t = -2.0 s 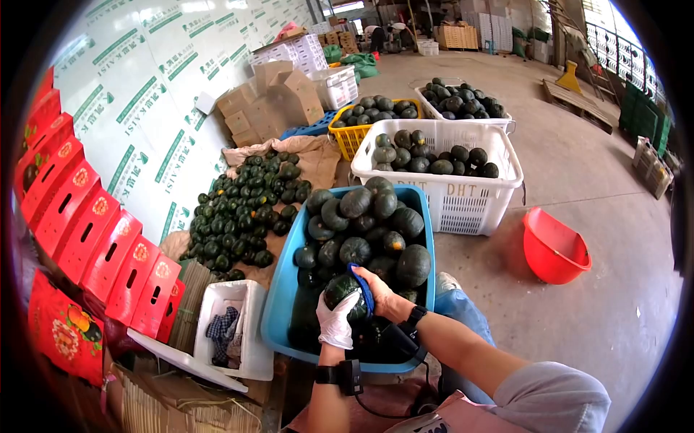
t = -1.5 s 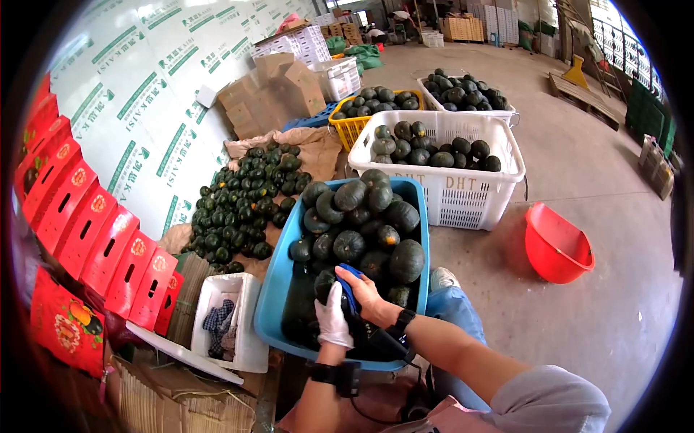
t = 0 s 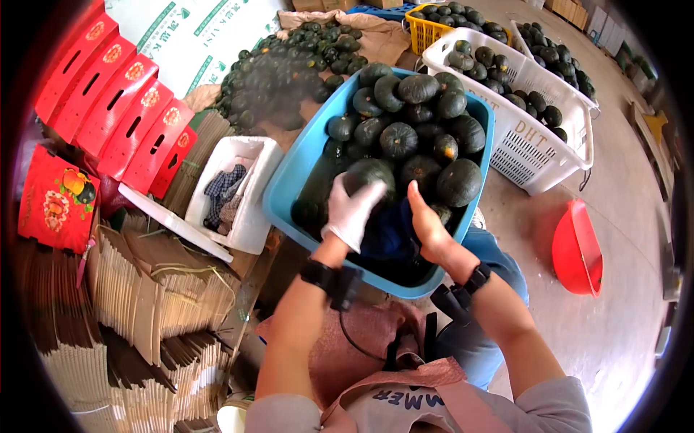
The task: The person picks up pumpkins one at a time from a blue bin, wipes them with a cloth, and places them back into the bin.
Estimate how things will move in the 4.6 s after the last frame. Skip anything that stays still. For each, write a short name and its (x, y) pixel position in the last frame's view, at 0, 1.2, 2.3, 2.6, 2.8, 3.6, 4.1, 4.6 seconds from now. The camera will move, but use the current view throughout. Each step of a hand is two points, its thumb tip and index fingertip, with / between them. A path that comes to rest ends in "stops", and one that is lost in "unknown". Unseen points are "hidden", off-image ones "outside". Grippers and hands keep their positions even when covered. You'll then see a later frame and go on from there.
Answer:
blue cloth: (390, 229) (424, 210) (413, 211) (410, 203) (413, 202) (394, 195) (411, 162) (397, 181)
green striped pumpkin: hidden hidden (371, 193) (376, 188) (380, 184) (373, 178) (378, 180) (375, 174)
left hand: (378, 179)/(362, 167) (408, 141)/(386, 123) (370, 197)/(370, 183) (379, 194)/(372, 177) (385, 196)/(370, 168) (346, 164)/(359, 144) (382, 169)/(373, 152) (390, 171)/(349, 150)
right hand: (414, 180)/(389, 193) (424, 191)/(415, 195) (424, 188)/(421, 182) (421, 170)/(431, 165) (419, 168)/(431, 156) (415, 147)/(390, 151) (398, 147)/(387, 154) (428, 139)/(382, 141)

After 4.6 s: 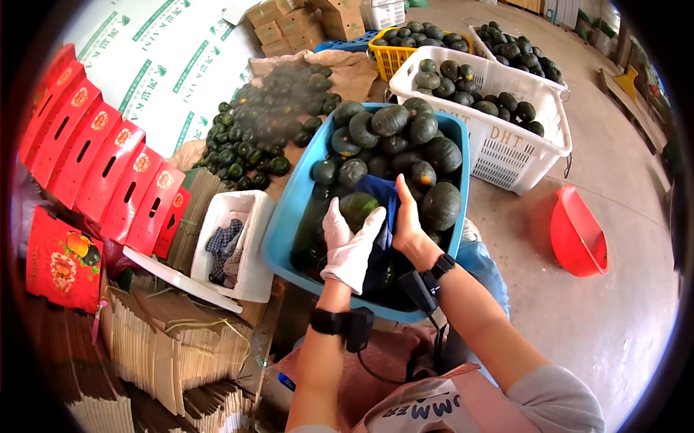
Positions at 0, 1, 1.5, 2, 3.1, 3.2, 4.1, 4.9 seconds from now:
blue cloth: (381, 216) (392, 237) (377, 257) (390, 240) (392, 255) (394, 247) hidden (375, 244)
green striped pumpkin: (359, 213) (369, 236) (345, 230) hidden hidden hidden hidden hidden
green pumpkin with a yellow spot: hidden hidden hidden hidden (382, 232) (383, 218) (377, 202) hidden
left hand: (372, 209)/(332, 195) (367, 233)/(354, 206) (330, 206)/(335, 209) (341, 225)/(317, 228) (394, 244)/(361, 202) (398, 233)/(353, 198) (390, 213)/(354, 185) (345, 215)/(326, 212)
right hand: (402, 171)/(360, 182) (381, 191)/(358, 207) (384, 206)/(361, 232) (400, 215)/(410, 194) (387, 183)/(371, 208) (397, 179)/(375, 193) (408, 182)/(372, 185) (362, 213)/(377, 208)

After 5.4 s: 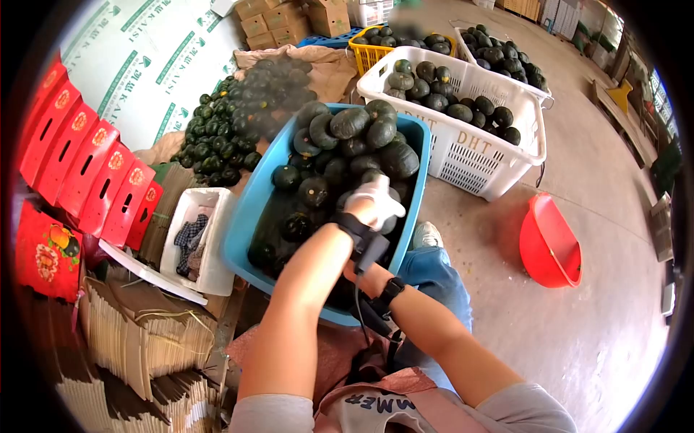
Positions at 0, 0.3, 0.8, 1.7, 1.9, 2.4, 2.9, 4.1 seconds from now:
blue cloth: (326, 252) (329, 256) (334, 235) (327, 246) (322, 244) (316, 248) (318, 251) (316, 235)
large dark green pumpkin: (374, 211) (308, 200) (298, 242) (312, 214) (298, 222) (297, 224) (300, 222) (297, 241)
left hand: (400, 210)/(380, 188) (297, 202)/(299, 181) (307, 250)/(274, 213) (312, 216)/(286, 202) (298, 222)/(262, 189) (296, 221)/(270, 213) (294, 222)/(272, 214) (276, 214)/(293, 215)
right hand: (342, 229)/(328, 227) (355, 213)/(336, 221) (343, 256)/(325, 216) (348, 203)/(314, 201) (327, 192)/(302, 196) (327, 202)/(297, 203) (322, 203)/(301, 205) (297, 217)/(308, 212)

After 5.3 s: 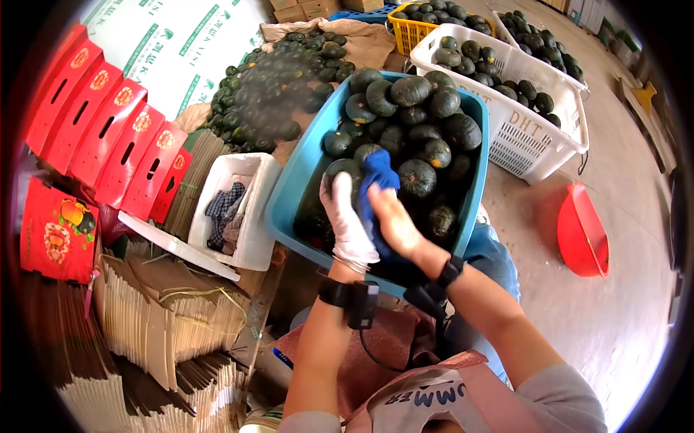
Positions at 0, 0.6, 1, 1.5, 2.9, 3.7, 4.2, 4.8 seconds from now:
blue cloth: (376, 189) (412, 209) (407, 211) (410, 208) (406, 212) (408, 216) (412, 224) (403, 221)
large dark green pumpkin: (346, 184) (394, 213) (369, 193) hidden hidden (349, 178) (385, 187) (383, 181)
left hand: (332, 174)/(343, 162) (399, 204)/(394, 179) (376, 171)/(366, 171) (347, 178)/(327, 154) (315, 187)/(311, 189) (342, 172)/(334, 169) (375, 172)/(367, 162) (395, 190)/(364, 154)
right hand: (368, 189)/(362, 187) (412, 168)/(392, 173) (447, 152)/(408, 169) (426, 160)/(413, 172) (417, 174)/(409, 187) (414, 193)/(426, 185) (407, 199)/(405, 175) (402, 200)/(401, 168)

